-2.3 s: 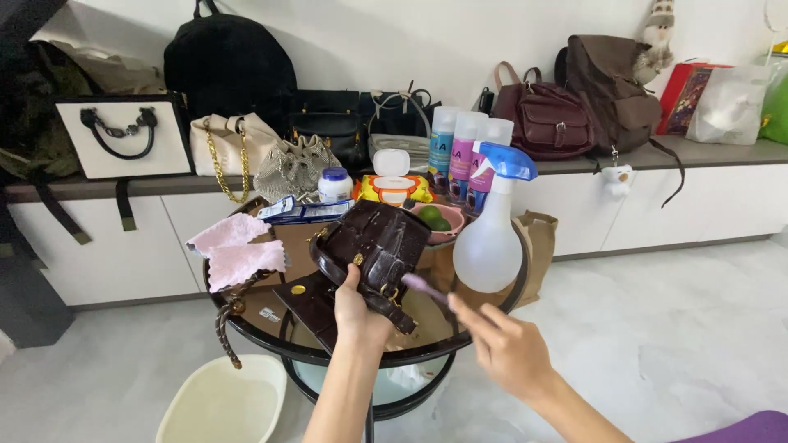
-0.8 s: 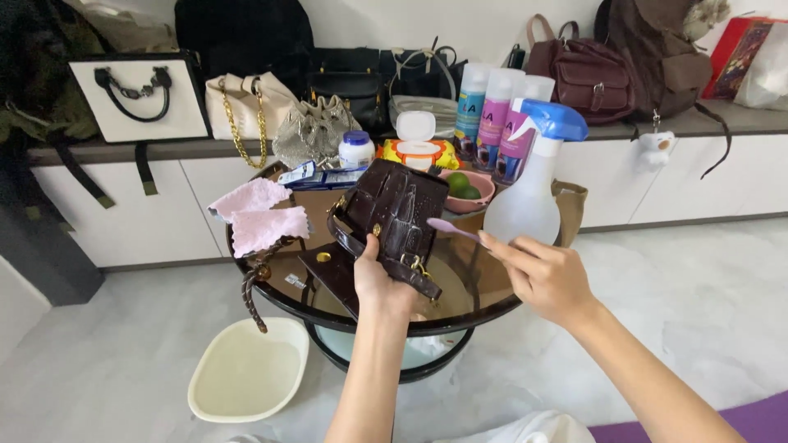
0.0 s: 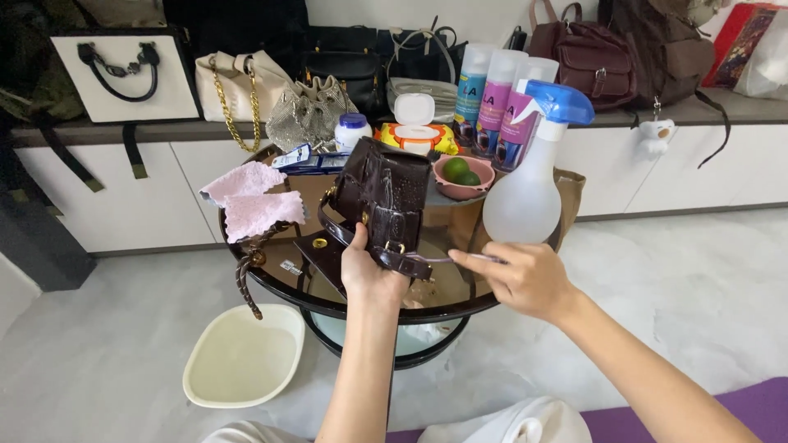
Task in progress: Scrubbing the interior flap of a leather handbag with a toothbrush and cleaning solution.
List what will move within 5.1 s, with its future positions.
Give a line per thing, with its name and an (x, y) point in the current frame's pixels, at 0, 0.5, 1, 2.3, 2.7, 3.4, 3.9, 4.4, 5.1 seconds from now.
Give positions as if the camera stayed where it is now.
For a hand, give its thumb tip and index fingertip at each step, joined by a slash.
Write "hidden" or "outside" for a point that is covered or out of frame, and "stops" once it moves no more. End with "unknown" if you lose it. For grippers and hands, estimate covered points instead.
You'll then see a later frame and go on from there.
purple toothbrush: (453, 258) (446, 240) (442, 241) (482, 182) (460, 180) (444, 231) (431, 219) (438, 226) (447, 254)
right hand: (486, 261)/(456, 258) (485, 236)/(451, 234) (479, 241)/(445, 241) (511, 212)/(499, 209) (488, 204)/(465, 189) (481, 268)/(453, 232) (479, 243)/(434, 216) (486, 247)/(440, 223) (485, 259)/(466, 262)

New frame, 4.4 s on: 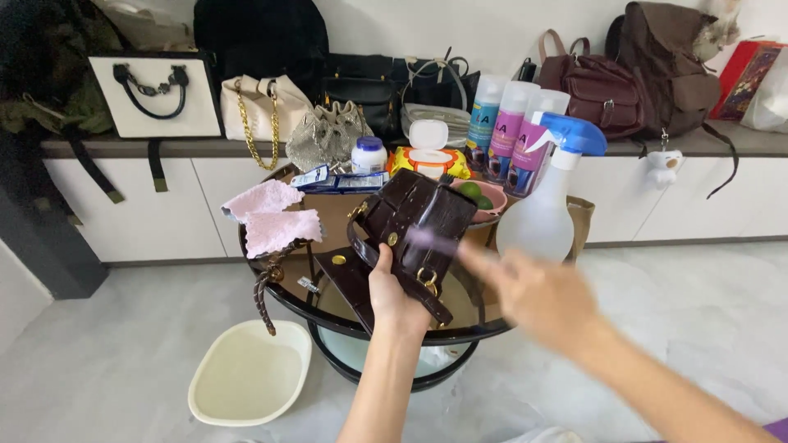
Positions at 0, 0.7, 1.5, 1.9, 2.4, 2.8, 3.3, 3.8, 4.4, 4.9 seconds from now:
dark brown woven leather handbag: (416, 224) (404, 222) (406, 223) (422, 233) (399, 221) (395, 226) (414, 229) (414, 224) (398, 218) (398, 218)
purple toothbrush: (459, 251) (466, 277) (471, 250) (521, 221) (500, 228) (455, 227) (488, 219) (504, 229) (466, 241) (478, 252)
left hand: (383, 244)/(414, 241) (374, 246)/(403, 242) (380, 244)/(396, 240) (377, 211)/(392, 224) (346, 200)/(366, 222) (341, 209)/(323, 216) (421, 261)/(379, 207) (421, 259)/(370, 212) (411, 250)/(348, 210) (403, 251)/(355, 216)
right hand: (506, 273)/(462, 248) (503, 284)/(483, 286) (511, 261)/(468, 240) (527, 253)/(512, 224) (506, 259)/(494, 234) (468, 263)/(449, 227) (508, 255)/(480, 222) (518, 262)/(500, 238) (478, 262)/(470, 253) (528, 149)/(523, 141)

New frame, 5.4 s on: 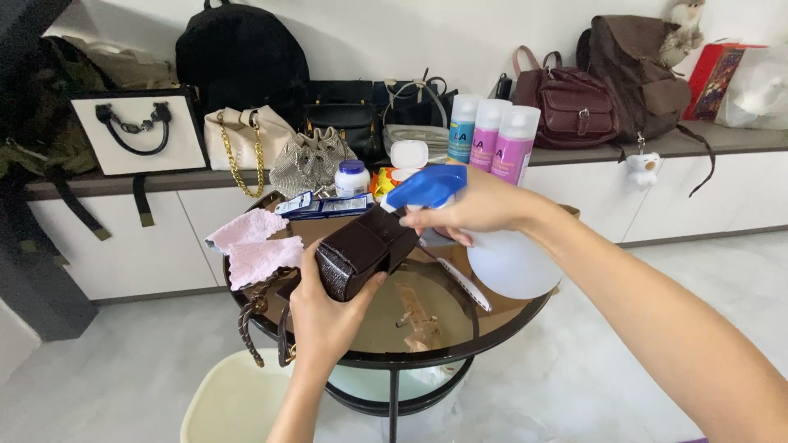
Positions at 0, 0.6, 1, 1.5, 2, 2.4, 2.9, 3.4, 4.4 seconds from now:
purple toothbrush: (453, 272) (453, 272) (453, 272) (453, 272) (453, 272) (445, 268) (445, 230) (450, 224) (417, 259)
translucent spray bottle with blue trigger: (501, 246) (516, 237) (498, 243) (528, 231) (516, 225) stops
right hand: (402, 222)/(417, 229) (428, 205)/(435, 213) (400, 205)/(397, 199) (494, 158)/(494, 158) (545, 184)/(577, 182) (477, 293)/(456, 257) (460, 248)/(450, 229) (471, 247)/(451, 225) (453, 292)/(427, 261)

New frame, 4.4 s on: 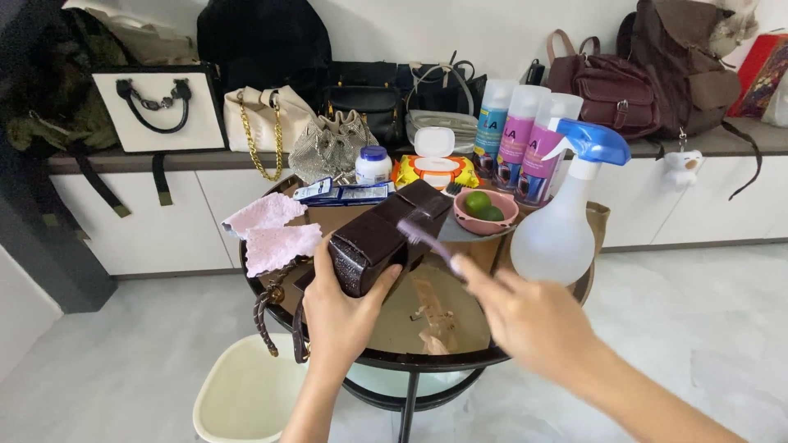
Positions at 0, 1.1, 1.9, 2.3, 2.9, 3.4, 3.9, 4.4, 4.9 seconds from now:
purple toothbrush: (447, 256) (456, 212) (443, 209) (421, 231) (421, 234) (456, 217) (437, 251) (419, 251) (397, 258)
right hand: (482, 293)/(456, 258) (496, 233)/(459, 209) (478, 235)/(443, 215) (443, 253)/(425, 232) (448, 258)/(429, 232) (486, 239)/(467, 216) (472, 285)/(444, 254) (461, 284)/(430, 244) (457, 292)/(407, 251)

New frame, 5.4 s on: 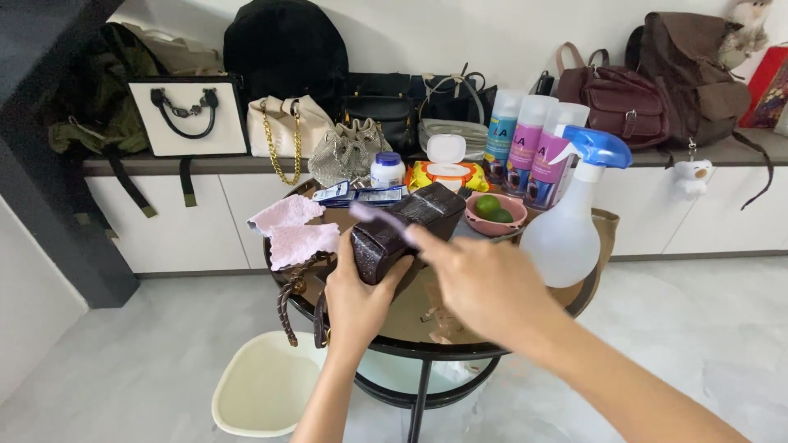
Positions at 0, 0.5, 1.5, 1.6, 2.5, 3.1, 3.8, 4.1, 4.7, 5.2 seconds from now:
dark brown woven leather handbag: (406, 229) (404, 230) (399, 229) (395, 228) (385, 228) (380, 230) (383, 229) stops
purple toothbrush: (403, 229) (412, 228) (431, 243) (430, 237) (421, 233) (429, 223) (455, 212) (432, 226) (453, 217) (415, 241)
left hand: (413, 258)/(366, 228) (412, 259)/(365, 227) (398, 254)/(360, 228) (396, 253)/(361, 229) (396, 247)/(350, 231) (383, 246)/(350, 232) (395, 243)/(341, 225) (392, 243)/(341, 226) (387, 248)/(356, 236) (389, 249)/(348, 230)
right hand: (443, 262)/(407, 229) (441, 245)/(420, 222) (464, 277)/(434, 234) (458, 281)/(434, 239) (443, 269)/(422, 234) (451, 262)/(433, 223) (470, 242)/(459, 216) (459, 267)/(439, 234) (473, 257)/(454, 222) (444, 278)/(423, 247)

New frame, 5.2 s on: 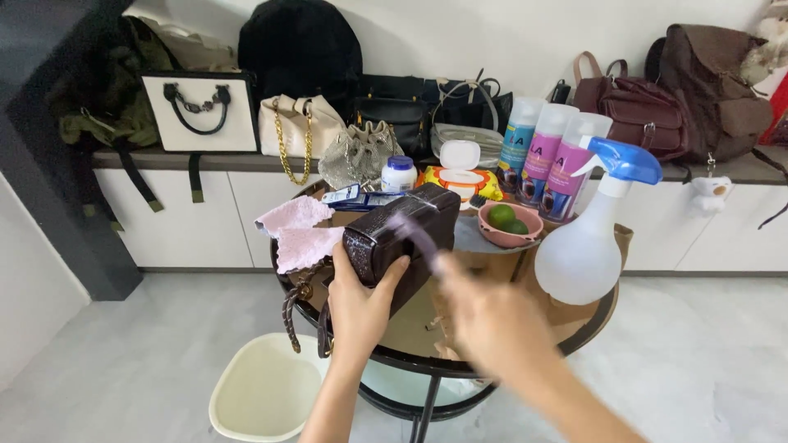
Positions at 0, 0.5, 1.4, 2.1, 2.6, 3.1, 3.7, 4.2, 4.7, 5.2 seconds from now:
dark brown woven leather handbag: (401, 236) (404, 238) (409, 238) (409, 236) (442, 253) (438, 270) (442, 282) (439, 286) (435, 284) (431, 282)
purple toothbrush: (430, 251) (479, 221) (442, 241) (438, 231) (517, 223) (517, 297) (503, 311) (507, 301) (474, 330) (484, 299)
left hand: (403, 259)/(360, 237) (411, 258)/(356, 237) (415, 262)/(362, 237) (411, 266)/(371, 241) (420, 289)/(412, 241) (413, 300)/(457, 267) (437, 352)/(439, 286) (390, 284)/(390, 262) (383, 272)/(388, 260) (369, 273)/(382, 260)
right hand: (459, 292)/(437, 258) (492, 247)/(478, 227) (470, 272)/(446, 246) (464, 252)/(443, 234) (541, 239)/(526, 227) (550, 336)/(525, 300) (538, 348)/(511, 328) (536, 329)/(512, 297) (512, 354)/(483, 331) (511, 315)/(490, 302)

